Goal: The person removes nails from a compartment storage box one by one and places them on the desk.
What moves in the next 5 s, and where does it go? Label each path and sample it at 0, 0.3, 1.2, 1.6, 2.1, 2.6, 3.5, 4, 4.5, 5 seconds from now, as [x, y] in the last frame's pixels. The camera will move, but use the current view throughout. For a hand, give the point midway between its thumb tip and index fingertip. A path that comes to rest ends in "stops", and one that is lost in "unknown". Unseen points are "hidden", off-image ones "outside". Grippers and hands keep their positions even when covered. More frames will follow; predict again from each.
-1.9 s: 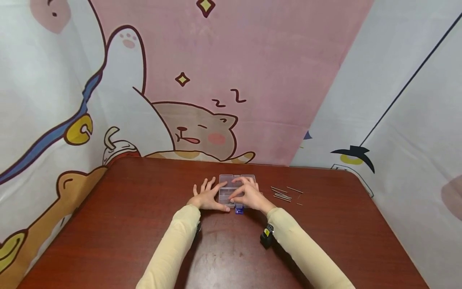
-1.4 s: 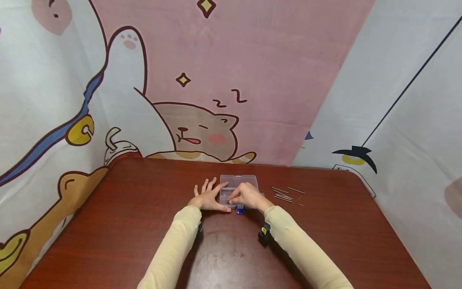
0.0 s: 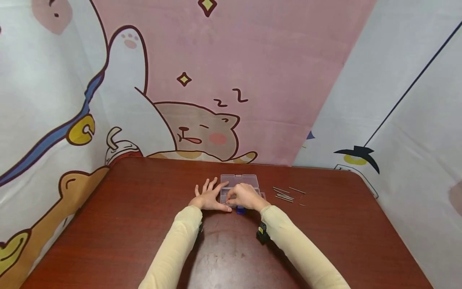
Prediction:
thin silver nail: hidden hidden [237, 188] [251, 188] [264, 187] [269, 192] [275, 196] hidden hidden hidden
right hand: [231, 204] [232, 203] [246, 190] [259, 189] [271, 188] [276, 194] [283, 196] [278, 197] [266, 197] [254, 198]

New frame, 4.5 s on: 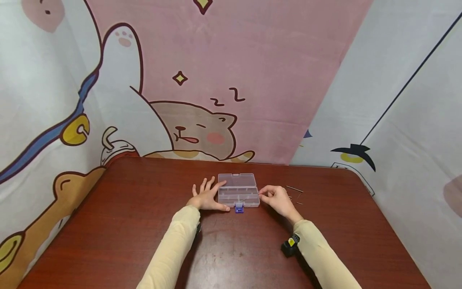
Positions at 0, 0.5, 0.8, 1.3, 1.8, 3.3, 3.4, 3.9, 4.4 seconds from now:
short silver nail: hidden hidden hidden hidden hidden [261, 194] [264, 196] [282, 198] [295, 199]
right hand: [264, 196] [252, 197] [249, 201] [248, 202] [249, 203] [268, 196] [271, 196] [289, 199] [302, 200]

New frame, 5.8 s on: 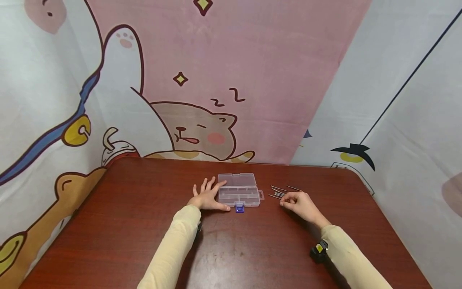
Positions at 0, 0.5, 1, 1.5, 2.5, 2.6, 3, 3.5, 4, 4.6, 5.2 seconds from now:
right hand: [286, 204] [271, 201] [256, 202] [253, 205] [255, 207] [255, 207] [256, 207] [256, 207] [256, 207] [256, 208] [257, 203]

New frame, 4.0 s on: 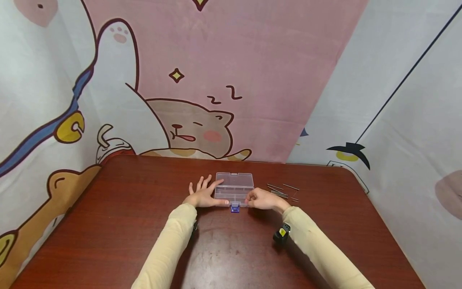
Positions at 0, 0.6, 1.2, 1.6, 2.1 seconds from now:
short silver nail: hidden [246, 203] [249, 201] [261, 200] [283, 196]
right hand: [252, 205] [252, 206] [253, 202] [268, 200] [288, 196]

